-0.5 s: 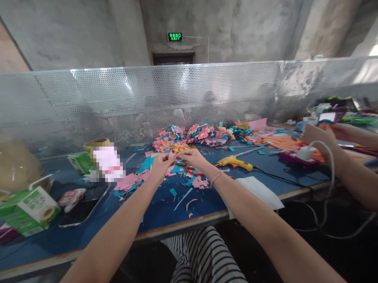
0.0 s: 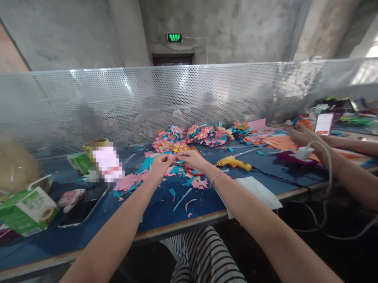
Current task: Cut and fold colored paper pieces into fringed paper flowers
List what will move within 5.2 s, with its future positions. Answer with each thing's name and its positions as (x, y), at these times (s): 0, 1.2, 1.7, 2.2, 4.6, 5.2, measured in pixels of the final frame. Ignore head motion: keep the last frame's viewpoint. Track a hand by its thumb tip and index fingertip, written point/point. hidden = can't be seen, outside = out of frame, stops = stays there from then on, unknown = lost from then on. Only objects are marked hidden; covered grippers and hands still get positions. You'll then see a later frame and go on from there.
yellow and red scissors: (190, 171) (190, 171) (190, 171) (190, 171) (179, 162) (180, 161)
small pink paper piece: (174, 157) (166, 157) (169, 156) (168, 157) (163, 152) (164, 152)
left hand: (176, 158)/(173, 161) (172, 156)/(170, 160) (174, 155)/(170, 158) (169, 154)/(169, 155) (167, 151)/(164, 152) (167, 151)/(163, 152)
right hand: (177, 158)/(175, 160) (226, 157)/(224, 154) (238, 159)/(240, 156) unknown

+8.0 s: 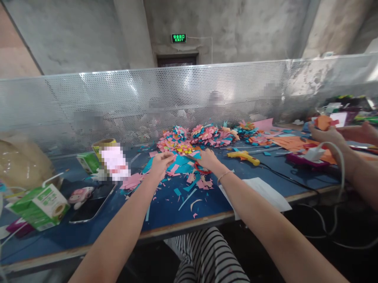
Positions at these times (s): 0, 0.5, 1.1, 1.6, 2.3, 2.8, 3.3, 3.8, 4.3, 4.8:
yellow and red scissors: (196, 161) (208, 162) stops
right hand: (197, 159)/(199, 158) (182, 159)/(182, 157) (183, 156)/(183, 156) (182, 157)/(183, 157) (182, 158)/(183, 157) (183, 158)/(183, 158) (182, 158)/(181, 158) (181, 158)/(178, 158) (182, 157)/(180, 158) (183, 159)/(181, 156)

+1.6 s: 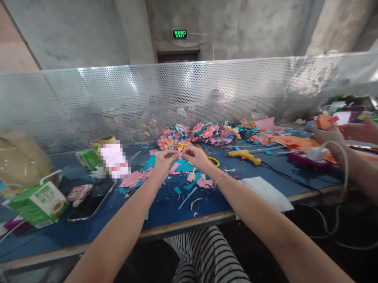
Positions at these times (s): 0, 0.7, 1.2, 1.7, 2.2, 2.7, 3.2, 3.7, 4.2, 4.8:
small pink paper piece: (180, 154) (180, 155) (180, 156) (179, 155) (177, 154) (176, 153) (173, 153) (172, 154) (179, 158) (180, 156)

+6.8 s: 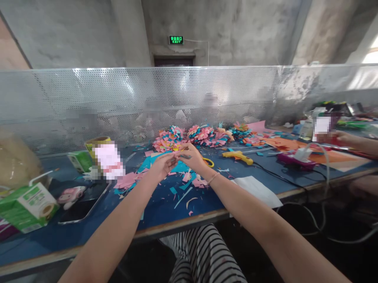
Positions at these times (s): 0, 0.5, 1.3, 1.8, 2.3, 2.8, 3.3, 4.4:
left hand: (175, 154)/(174, 154) (177, 155)/(177, 155) (179, 156)/(178, 158) (178, 157)/(180, 158) (181, 162)/(179, 162) (180, 166)/(177, 166) (176, 162)/(176, 162) (160, 162)/(163, 160)

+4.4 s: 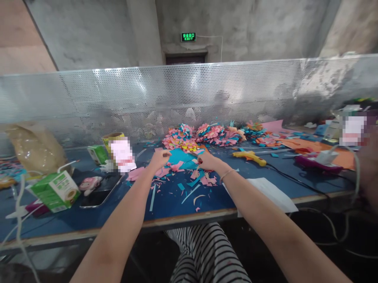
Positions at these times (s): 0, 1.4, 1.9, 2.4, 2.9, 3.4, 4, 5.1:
larger pink paper piece: (136, 173) (151, 171) (158, 167) (157, 154) (180, 148) (178, 148) (182, 154) (183, 155)
left hand: (169, 157)/(172, 156) (158, 163)/(155, 163) (154, 168)/(152, 168) (157, 154)/(155, 154) (181, 153)/(177, 155) (178, 146)/(179, 149) (184, 155)/(183, 150) (182, 154)/(184, 150)

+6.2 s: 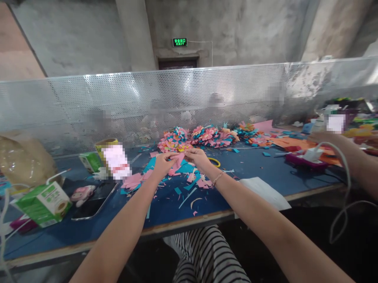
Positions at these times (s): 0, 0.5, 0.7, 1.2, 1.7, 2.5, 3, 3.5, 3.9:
larger pink paper piece: (178, 160) (179, 160) (179, 162) (178, 163) (177, 162) (175, 161) (177, 161) (177, 156) (172, 153)
right hand: (184, 153)/(184, 153) (184, 152)/(186, 155) (183, 154)/(185, 156) (181, 156)/(184, 157) (178, 161)/(182, 162) (178, 166)/(180, 167) (180, 162)/(183, 164) (184, 153)/(187, 157) (209, 129)/(206, 137)

